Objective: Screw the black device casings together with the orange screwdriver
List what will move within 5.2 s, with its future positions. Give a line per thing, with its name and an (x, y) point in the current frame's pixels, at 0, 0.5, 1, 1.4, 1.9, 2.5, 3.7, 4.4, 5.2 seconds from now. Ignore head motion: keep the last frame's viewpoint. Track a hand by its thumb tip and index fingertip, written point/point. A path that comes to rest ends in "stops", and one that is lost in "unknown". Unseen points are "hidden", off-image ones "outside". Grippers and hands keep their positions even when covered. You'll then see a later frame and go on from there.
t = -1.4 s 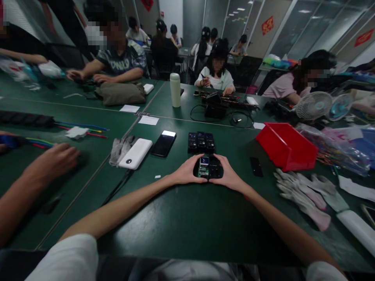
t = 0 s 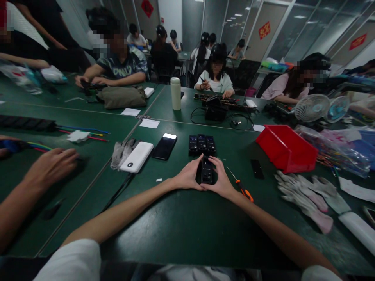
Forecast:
left hand: (205, 192)/(204, 154) (206, 191)/(205, 155) (206, 187)/(206, 156) (207, 188)/(208, 157) (206, 174)/(207, 161) (205, 172)/(205, 158) (206, 179)/(207, 164) (206, 175)/(207, 163) (206, 175)/(210, 164)
right hand: (202, 185)/(208, 159) (203, 186)/(207, 161) (204, 183)/(208, 161) (209, 172)/(210, 160) (210, 172)/(213, 160) (210, 172)/(213, 161) (207, 178)/(211, 169) (213, 171)/(218, 157) (213, 171)/(212, 165)

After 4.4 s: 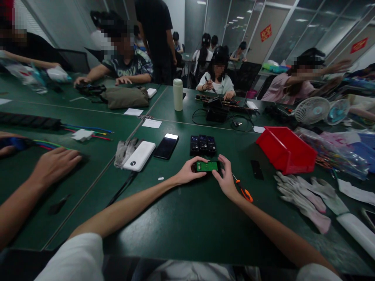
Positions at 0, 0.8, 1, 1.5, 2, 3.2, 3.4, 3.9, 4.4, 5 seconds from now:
flat black casing cover: (257, 169) (257, 169) (257, 169) (257, 169) (257, 169) (241, 171) (242, 171) (235, 171) (218, 177) (212, 173)
right hand: (214, 170)/(219, 157) (214, 170)/(213, 165) (214, 169)/(213, 165) (214, 170)/(213, 166) (215, 170)/(215, 162) (242, 175)/(243, 167) (243, 175)/(243, 167) (233, 173)/(234, 170) (214, 178)/(215, 178) (210, 178)/(211, 171)

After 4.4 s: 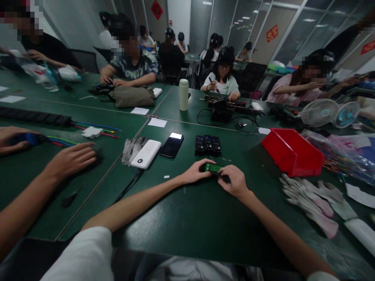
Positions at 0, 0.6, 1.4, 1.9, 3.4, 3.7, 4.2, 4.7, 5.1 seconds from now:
flat black casing cover: (224, 177) (218, 173) (215, 169) (215, 169) (207, 166) (207, 168) (207, 170) stops
left hand: (213, 175)/(216, 164) (213, 175)/(216, 164) (214, 176)/(216, 164) (214, 176)/(216, 164) (209, 168)/(211, 154) (211, 172)/(212, 156) (211, 172)/(211, 158) (212, 169)/(213, 157) (211, 169)/(212, 159)
right hand: (220, 178)/(220, 178) (215, 178)/(217, 171) (217, 175)/(215, 169) (217, 175)/(215, 169) (217, 176)/(217, 165) (210, 184)/(216, 164) (211, 185)/(215, 166) (211, 186)/(215, 166) (210, 187)/(212, 167)

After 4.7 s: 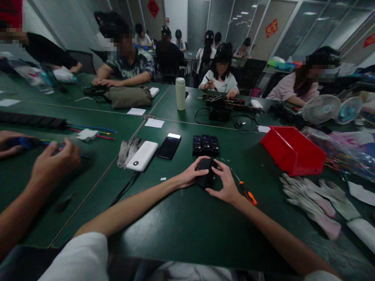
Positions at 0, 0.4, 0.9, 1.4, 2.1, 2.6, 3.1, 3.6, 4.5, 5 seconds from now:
black device casing: (206, 176) (205, 176) (205, 177) (205, 177) (203, 177) (203, 176) (200, 174) (201, 174) (197, 166) (198, 167)
flat black casing cover: (203, 173) (202, 173) (202, 174) (202, 173) (201, 172) (201, 172) (199, 170) (199, 170) (196, 164) (196, 164)
orange and black screwdriver: (243, 186) (243, 186) (243, 186) (243, 186) (243, 186) (243, 186) (243, 186) (233, 166) (221, 159) (222, 159)
left hand: (209, 171)/(210, 158) (207, 170)/(209, 160) (207, 172)/(210, 161) (209, 171)/(210, 159) (209, 175)/(211, 164) (208, 174)/(210, 162) (205, 172)/(208, 160) (205, 171)/(208, 160) (201, 164)/(203, 153) (202, 165)/(204, 154)
right hand: (208, 188)/(212, 168) (207, 189)/(209, 169) (207, 189)/(209, 169) (208, 189)/(209, 169) (210, 185)/(206, 172) (211, 182)/(206, 169) (241, 193)/(246, 180) (239, 169)/(238, 165) (229, 161)/(230, 157) (229, 162)/(230, 157)

